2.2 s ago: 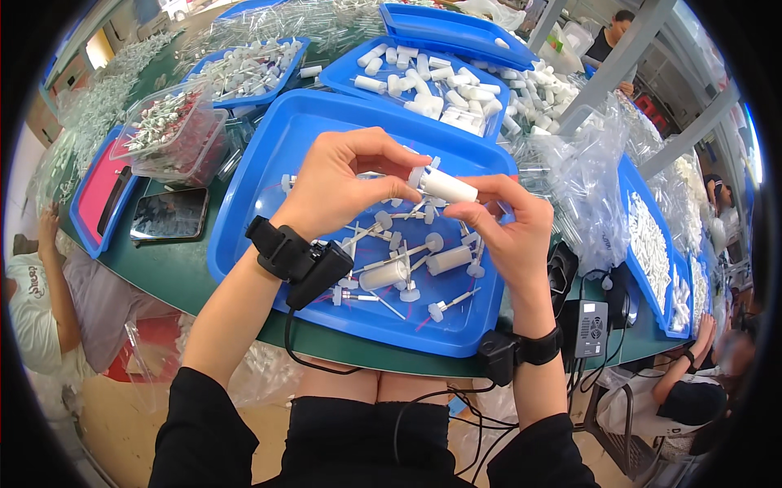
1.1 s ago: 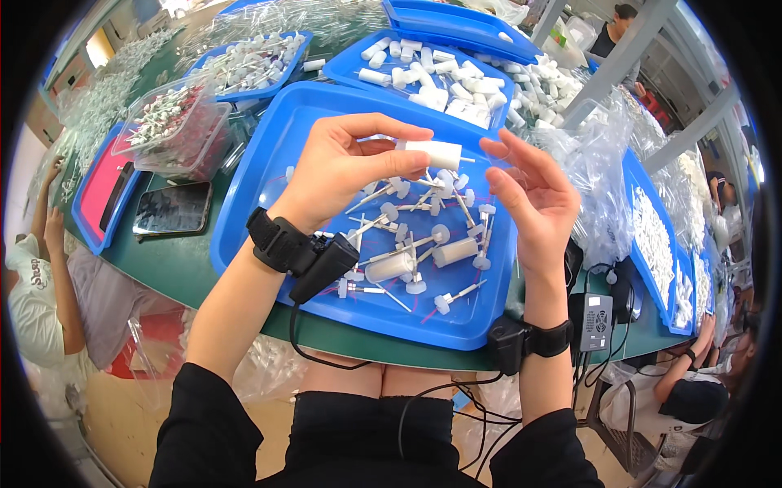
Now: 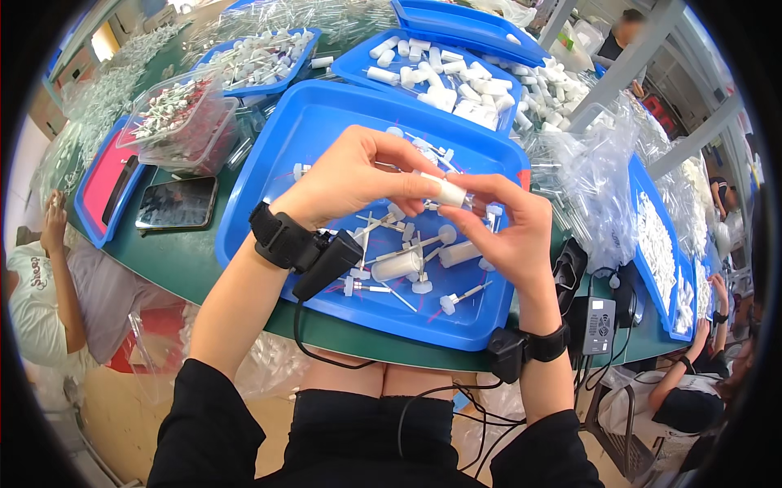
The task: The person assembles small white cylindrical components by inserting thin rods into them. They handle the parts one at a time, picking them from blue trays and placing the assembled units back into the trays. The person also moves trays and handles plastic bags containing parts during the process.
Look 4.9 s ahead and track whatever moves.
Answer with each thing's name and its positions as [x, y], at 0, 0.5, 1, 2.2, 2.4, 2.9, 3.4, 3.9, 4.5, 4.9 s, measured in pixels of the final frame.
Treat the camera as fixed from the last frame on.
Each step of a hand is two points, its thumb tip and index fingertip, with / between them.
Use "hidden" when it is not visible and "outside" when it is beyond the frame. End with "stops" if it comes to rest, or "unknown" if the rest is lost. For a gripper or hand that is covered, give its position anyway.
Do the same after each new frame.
white cylinder with capped rod: [445, 192] [461, 171] [465, 173] [498, 195] [502, 197] [498, 204] [484, 208] [527, 194] [424, 209] [424, 209]
thin white rod with cap: hidden hidden hidden hidden hidden hidden hidden hidden [430, 128] [381, 116]
left hand: [431, 189]/[436, 179] [429, 179]/[437, 155] [432, 172]/[443, 145] [438, 151]/[439, 105] [434, 147]/[445, 123] [427, 137]/[445, 132] [425, 135]/[442, 140] [420, 174]/[427, 159] [412, 147]/[405, 143] [407, 133]/[409, 128]
right hand: [450, 210]/[455, 180] [474, 178]/[463, 154] [465, 192]/[475, 158] [521, 157]/[500, 218] [519, 166]/[507, 220] [499, 171]/[506, 230] [492, 165]/[488, 225] [540, 152]/[526, 210] [547, 169]/[545, 148] [543, 179]/[559, 151]

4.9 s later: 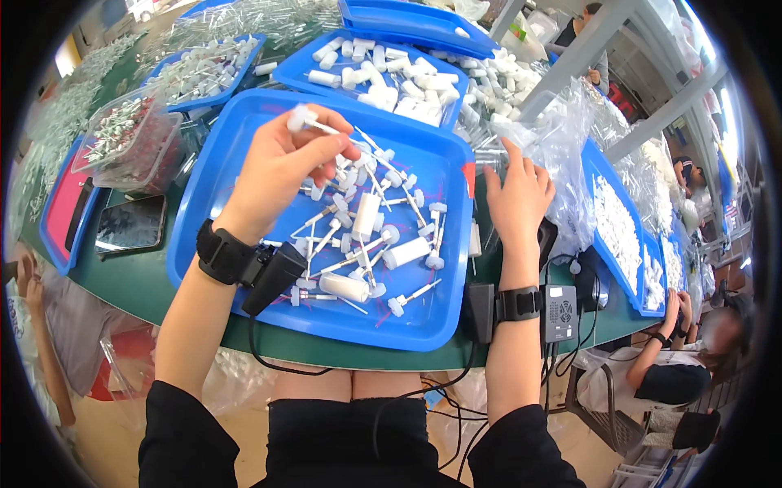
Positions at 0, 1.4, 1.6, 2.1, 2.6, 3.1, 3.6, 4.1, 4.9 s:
white plastic cylinder: hidden [440, 145] [440, 152] [417, 169] [420, 165] [402, 175] [395, 173] [378, 146] [381, 173]
thin white rod with cap: [315, 123] [370, 147] [370, 147] [367, 151] [373, 155] [370, 167] [366, 170] [347, 141] [349, 165]
left hand: [342, 138]/[344, 132] [361, 164]/[371, 154] [358, 162]/[371, 151] [354, 156]/[364, 142] [353, 161]/[366, 135] [364, 180]/[372, 164] [368, 195]/[381, 157] [356, 153]/[361, 133] [360, 174]/[370, 163]
right hand: [492, 171]/[508, 143] [438, 161]/[439, 134] [437, 170]/[441, 142] [421, 183]/[423, 157] [425, 179]/[434, 154] [415, 193]/[422, 171] [411, 192]/[426, 153] [421, 169]/[436, 137] [393, 196]/[403, 164]

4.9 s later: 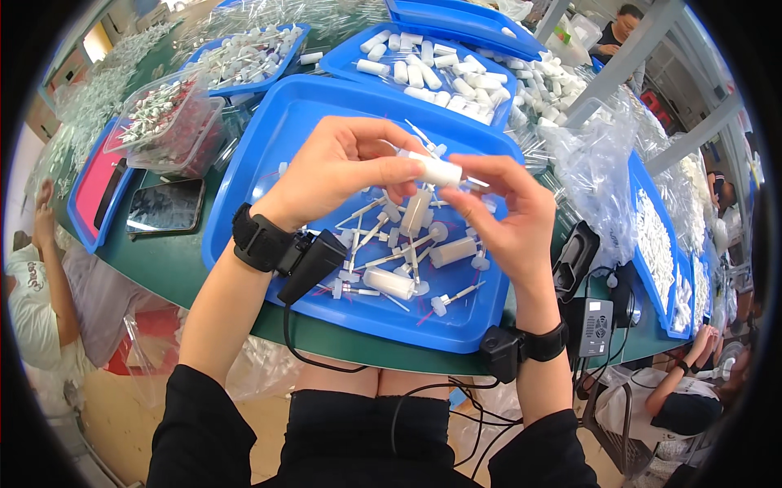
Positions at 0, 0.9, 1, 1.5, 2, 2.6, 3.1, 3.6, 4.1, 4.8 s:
white plastic cylinder: [436, 171] [452, 171] [452, 175] [446, 179] [453, 175] [464, 171] [455, 176] [462, 178] [489, 196] [482, 196]
thin white rod with cap: [403, 160] [423, 162] [423, 167] [416, 171] [426, 163] [441, 158] [430, 166] [440, 165] [495, 179] [488, 184]
left hand: [415, 170]/[425, 159] [413, 178]/[425, 149] [415, 183]/[427, 155] [406, 154]/[411, 148] [411, 170]/[429, 146] [419, 163]/[438, 139] [415, 175]/[430, 149] [423, 176]/[442, 149] [423, 151]/[433, 110] [416, 141]/[429, 140]
right hand: [447, 196]/[458, 163] [455, 186]/[456, 156] [451, 192]/[455, 159] [449, 195]/[450, 160] [448, 191]/[457, 161] [454, 186]/[468, 156] [447, 188]/[456, 164] [457, 187]/[468, 158] [508, 154]/[498, 207] [510, 152]/[489, 203]

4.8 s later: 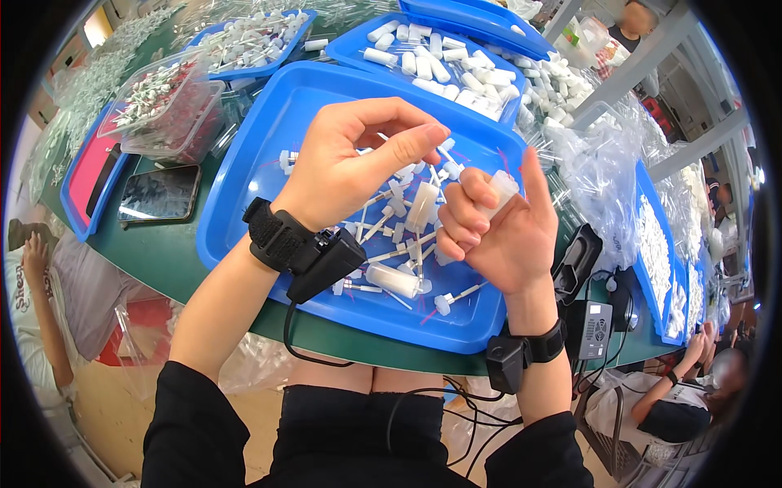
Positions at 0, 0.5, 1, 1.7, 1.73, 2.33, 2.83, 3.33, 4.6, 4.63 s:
white plastic cylinder: [497, 195] [512, 185] hidden hidden hidden [532, 196] [467, 201] stops
thin white rod with cap: [506, 183] [522, 175] hidden hidden hidden hidden [448, 210] stops
thin white rod with cap: hidden hidden hidden [399, 129] [399, 125] [382, 108] [388, 104] [403, 113] [403, 122] [405, 124]
left hand: [431, 133]/[443, 133] [417, 114]/[431, 128] [384, 139]/[389, 123] [413, 139]/[408, 132] [417, 137]/[411, 129] [394, 92]/[410, 81] [392, 116]/[403, 73] [425, 142]/[432, 99] [379, 96]/[406, 125] [382, 99]/[407, 129]
right hand: [524, 151]/[501, 202] [540, 151]/[517, 194] [529, 160]/[513, 180] [495, 171]/[485, 189] [503, 167]/[489, 191] [546, 162]/[534, 205] [499, 115]/[490, 100] [517, 88]/[524, 76] [482, 169]/[483, 138] [480, 171]/[481, 139]

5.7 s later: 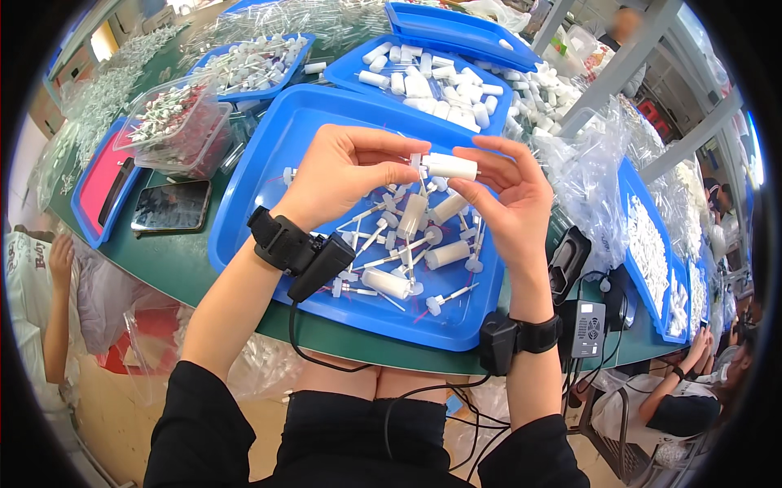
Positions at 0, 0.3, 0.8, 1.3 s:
white plastic cylinder: [452, 167] [448, 173] [427, 151] [421, 153]
thin white rod with cap: [418, 162] [419, 168] [399, 145] [391, 146]
left hand: [407, 174]/[419, 148] [406, 179]/[421, 156] [404, 163]/[411, 131] [409, 158]/[414, 137]
right hand: [459, 182]/[475, 143] [455, 187]/[471, 145] [529, 190]/[545, 198] [491, 165]/[496, 155]

